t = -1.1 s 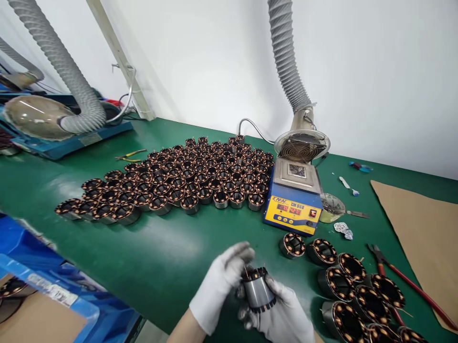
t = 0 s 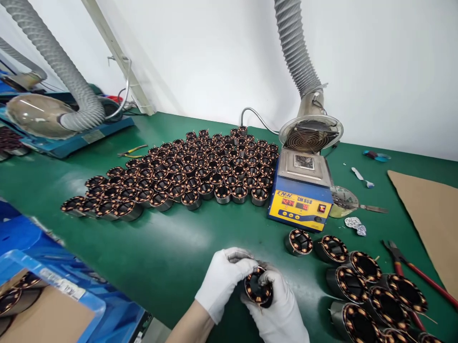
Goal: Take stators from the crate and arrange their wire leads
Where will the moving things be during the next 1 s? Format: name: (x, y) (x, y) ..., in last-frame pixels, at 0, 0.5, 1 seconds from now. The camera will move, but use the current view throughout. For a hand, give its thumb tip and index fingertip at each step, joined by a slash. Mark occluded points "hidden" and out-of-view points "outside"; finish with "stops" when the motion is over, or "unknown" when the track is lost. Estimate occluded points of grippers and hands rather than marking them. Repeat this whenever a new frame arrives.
left hand: (259, 263)/(255, 258) (249, 241)/(249, 238) (250, 255)/(250, 254)
right hand: (249, 289)/(258, 282) (250, 290)/(257, 278) (251, 292)/(259, 269)

